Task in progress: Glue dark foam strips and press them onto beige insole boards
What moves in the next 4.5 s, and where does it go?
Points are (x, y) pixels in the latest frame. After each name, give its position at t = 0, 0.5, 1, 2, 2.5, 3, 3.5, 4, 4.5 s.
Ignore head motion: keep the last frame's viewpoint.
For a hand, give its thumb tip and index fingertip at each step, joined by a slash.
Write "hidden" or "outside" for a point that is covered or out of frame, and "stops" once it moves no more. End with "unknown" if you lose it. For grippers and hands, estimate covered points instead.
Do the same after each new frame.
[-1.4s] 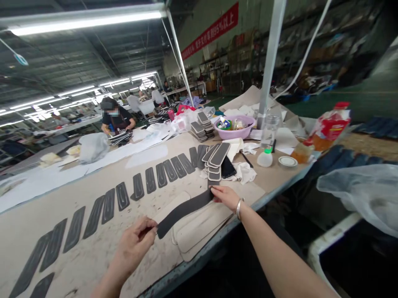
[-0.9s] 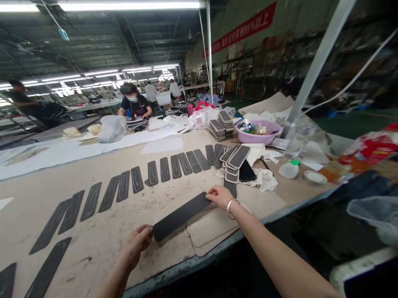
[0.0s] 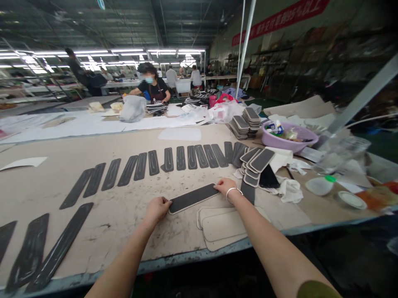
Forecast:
dark foam strip: (193, 197) (193, 197) (194, 196) (193, 196) (193, 197) (191, 196) (201, 192) (192, 197) (195, 195)
left hand: (171, 202)/(168, 208) (172, 202)/(169, 209) (171, 202)/(168, 206) (171, 212)/(174, 209) (172, 212)/(174, 209) (172, 212)/(174, 210) (173, 212)/(174, 209) (170, 211)/(171, 208) (199, 210)/(196, 194)
right hand: (216, 187)/(218, 187) (217, 187)/(218, 188) (216, 186)/(218, 188) (215, 186)/(218, 190) (215, 186)/(218, 189) (215, 186)/(217, 185) (175, 194)/(175, 197) (208, 179)/(207, 181) unknown

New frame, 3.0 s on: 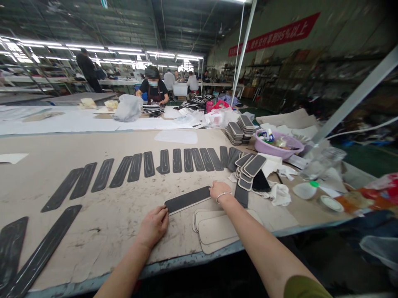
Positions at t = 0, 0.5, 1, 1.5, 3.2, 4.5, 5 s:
dark foam strip: (188, 199) (197, 194) (187, 199) (191, 198) (265, 170) (261, 172) (261, 172)
beige insole board: (188, 205) (188, 205) (188, 205) (188, 205) (268, 172) (260, 173) (260, 173)
beige insole board: (221, 228) (221, 228) (221, 228) (221, 228) (221, 228) (206, 202) (199, 205)
left hand: (168, 214)/(170, 213) (169, 215)/(170, 211) (166, 213)/(167, 210) (196, 212)/(193, 197) (170, 221)/(173, 211) (188, 215)/(190, 202) (204, 184)/(202, 184)
right hand: (212, 190)/(213, 188) (172, 197)/(172, 200) (204, 182)/(203, 184) unknown

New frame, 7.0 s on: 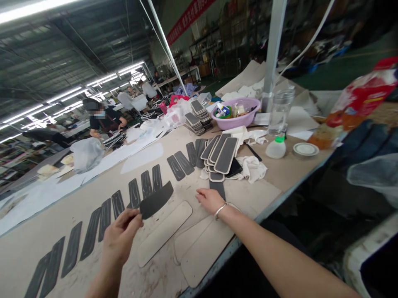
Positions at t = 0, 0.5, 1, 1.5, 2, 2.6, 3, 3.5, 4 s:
dark foam strip: (156, 200) (163, 231) (169, 234) (163, 231) (158, 217) (159, 224) (168, 229) (174, 228) (174, 227)
left hand: (140, 215)/(139, 214) (119, 279)/(123, 271) (127, 268)/(130, 270) (112, 268)/(117, 260) (92, 274)/(100, 259) (100, 269)/(106, 262) (129, 253)/(129, 261) (135, 258)/(135, 267) (134, 257)/(135, 263)
right hand: (197, 196)/(195, 197) (192, 206)/(190, 207) (186, 208)/(186, 204) (186, 213)/(187, 213) unknown

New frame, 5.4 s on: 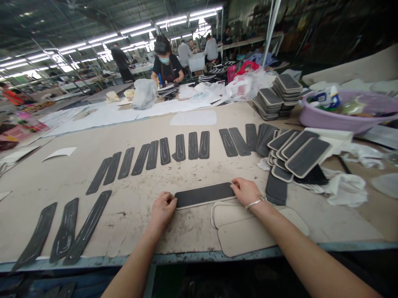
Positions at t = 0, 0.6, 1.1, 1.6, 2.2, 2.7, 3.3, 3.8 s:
left hand: (174, 199)/(173, 204) (178, 199)/(173, 205) (176, 200)/(171, 199) (178, 210)/(180, 208) (179, 211)/(180, 210) (179, 211)/(180, 212) (181, 211)/(181, 211) (179, 196)/(178, 187)
right hand: (233, 185)/(232, 184) (233, 184)/(232, 184) (234, 186)/(232, 184) (233, 186)/(232, 184) (234, 185)/(232, 185) (233, 187)/(232, 186) (211, 216)/(209, 193) (222, 209)/(223, 185)

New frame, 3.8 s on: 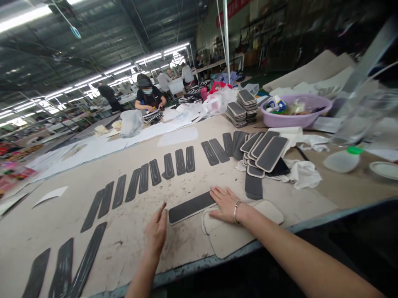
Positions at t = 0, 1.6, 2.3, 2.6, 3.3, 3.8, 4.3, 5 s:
dark foam strip: (192, 206) hidden (261, 149) stops
beige insole board: (193, 213) hidden (261, 151) stops
dark foam strip: (190, 159) (190, 159) (190, 159) (190, 159) (190, 159) (194, 155) (200, 180) (183, 197)
beige insole board: (227, 222) (227, 222) (238, 215) (239, 215) (202, 199) (200, 204) stops
right hand: (209, 213)/(210, 192) (298, 148)/(291, 142) (268, 161)/(263, 153) (256, 166)/(251, 157) (225, 203)/(224, 197) (226, 199)/(226, 193) (228, 175)/(225, 175) (215, 189)/(215, 192)

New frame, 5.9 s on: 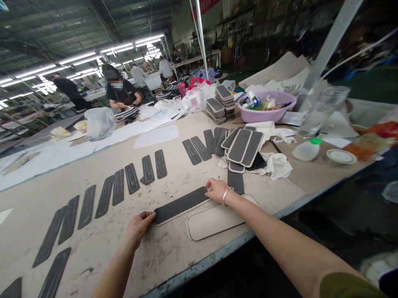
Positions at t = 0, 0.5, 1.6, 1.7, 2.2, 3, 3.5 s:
beige insole board: (182, 212) (182, 212) (182, 212) (182, 212) (182, 212) (182, 212) (190, 209)
left hand: (157, 212)/(154, 218) (155, 215)/(154, 220) (157, 223)/(158, 219) (157, 223)/(158, 219) (156, 223)/(158, 220) (182, 218)/(179, 201) (169, 213)/(164, 204)
right hand: (208, 194)/(207, 188) (210, 194)/(206, 188) (208, 195)/(207, 184) (208, 195)/(207, 184) (202, 197)/(198, 185) (199, 215)/(195, 195) (203, 196)/(202, 179)

